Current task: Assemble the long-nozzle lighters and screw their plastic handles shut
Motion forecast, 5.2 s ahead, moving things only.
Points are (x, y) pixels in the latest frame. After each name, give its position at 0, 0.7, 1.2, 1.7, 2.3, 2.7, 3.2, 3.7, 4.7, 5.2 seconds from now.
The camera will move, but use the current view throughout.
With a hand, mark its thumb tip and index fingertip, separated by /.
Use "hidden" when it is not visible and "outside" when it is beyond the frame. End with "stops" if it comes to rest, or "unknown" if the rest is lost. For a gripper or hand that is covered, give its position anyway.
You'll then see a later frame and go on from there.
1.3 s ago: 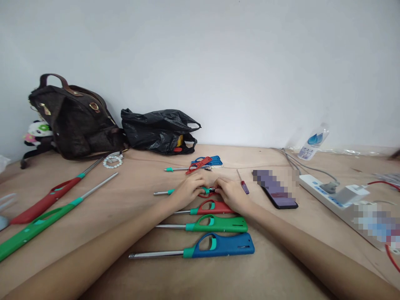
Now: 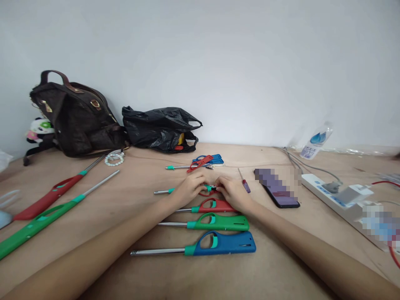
left hand: (205, 185)/(211, 188) (204, 185)/(209, 189) (203, 187)/(206, 193) (200, 187)/(207, 191) (195, 184)/(203, 189) (194, 185)/(201, 189) (195, 188)/(195, 191) (193, 189)/(192, 190) (191, 191)/(192, 193) (192, 190)/(192, 194)
right hand: (219, 188)/(216, 190) (218, 188)/(216, 189) (219, 190)/(217, 193) (219, 190)/(218, 195) (215, 190)/(210, 188) (213, 192)/(205, 188) stops

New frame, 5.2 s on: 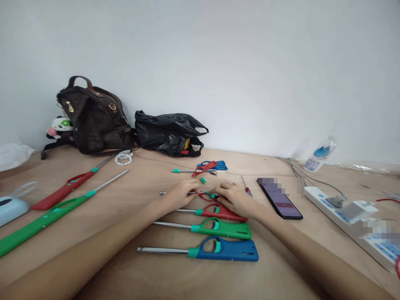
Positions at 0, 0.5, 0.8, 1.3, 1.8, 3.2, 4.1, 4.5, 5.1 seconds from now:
red plastic handle cover: (205, 168) (205, 168) (204, 169) (201, 167) (226, 172) (212, 195) stops
right hand: (217, 198)/(211, 194) (224, 175)/(219, 177) (214, 172)/(209, 167) (208, 167)/(206, 168) (232, 170)/(227, 173) (215, 201)/(215, 194) (215, 201)/(217, 195) stops

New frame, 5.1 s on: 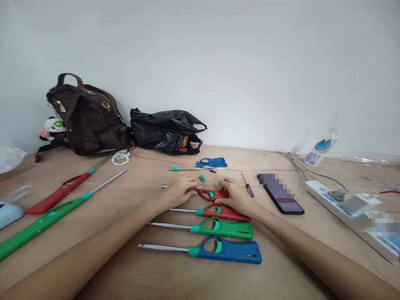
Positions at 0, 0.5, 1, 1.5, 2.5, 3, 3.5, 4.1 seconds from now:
red long-nozzle lighter body: (211, 197) (212, 197) (211, 194) (212, 188) (214, 196) (221, 184) (219, 186) (216, 187)
red plastic handle cover: (213, 194) (213, 195) (214, 192) (216, 185) (216, 195) (222, 183) (220, 185) (217, 186)
left hand: (197, 191)/(201, 192) (198, 189)/(199, 193) (194, 186)/(202, 189) (191, 183)/(201, 182) (208, 194)/(215, 192) (197, 179)/(198, 171) (198, 181)/(197, 175) (203, 189)/(198, 186)
right hand: (215, 201)/(219, 193) (216, 197)/(220, 196) (216, 196)/(218, 193) (218, 189)/(224, 194) (212, 197)/(210, 193) (218, 187)/(222, 185) (216, 189)/(220, 187) (217, 190)/(217, 188)

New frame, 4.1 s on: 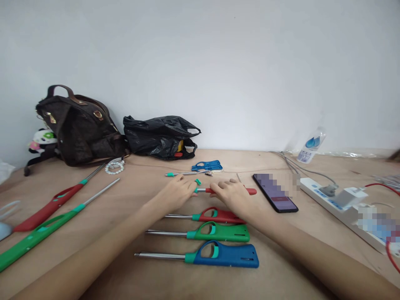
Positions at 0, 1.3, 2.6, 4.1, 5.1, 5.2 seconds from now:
red long-nozzle lighter body: (212, 191) (210, 195) (219, 199) stops
red plastic handle cover: (213, 190) (216, 194) (222, 199) stops
left hand: (199, 194)/(194, 191) (194, 195)/(194, 189) (215, 200)/(223, 194) (220, 203)/(222, 202) stops
right hand: (213, 194)/(213, 192) (229, 197)/(230, 196) (226, 203)/(223, 198) (248, 202)/(245, 206) (228, 200)/(223, 202) (229, 199)/(223, 201)

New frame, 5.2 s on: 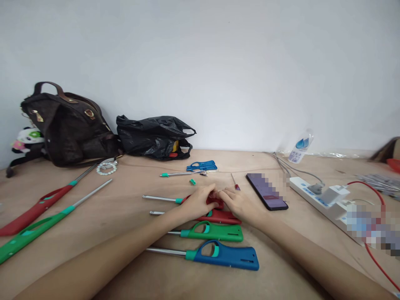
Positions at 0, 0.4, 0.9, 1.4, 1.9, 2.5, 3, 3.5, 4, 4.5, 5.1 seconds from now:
small purple-handled screwdriver: (236, 185) (236, 185) (234, 181) (244, 175) (235, 182) (234, 183) (233, 184) (228, 184) (224, 184) (227, 188) (222, 187)
left hand: (216, 204)/(215, 200) (216, 204)/(215, 200) (218, 204)/(214, 200) (217, 204)/(222, 205) stops
right hand: (222, 199)/(217, 201) (222, 198)/(217, 200) (232, 191)/(232, 189) (247, 171)/(247, 173) (242, 175)/(239, 174) (239, 176)/(237, 177) (238, 177)/(237, 177) (228, 177)/(227, 176) (222, 175)/(227, 180) (223, 181)/(230, 183) (223, 184)/(217, 182)

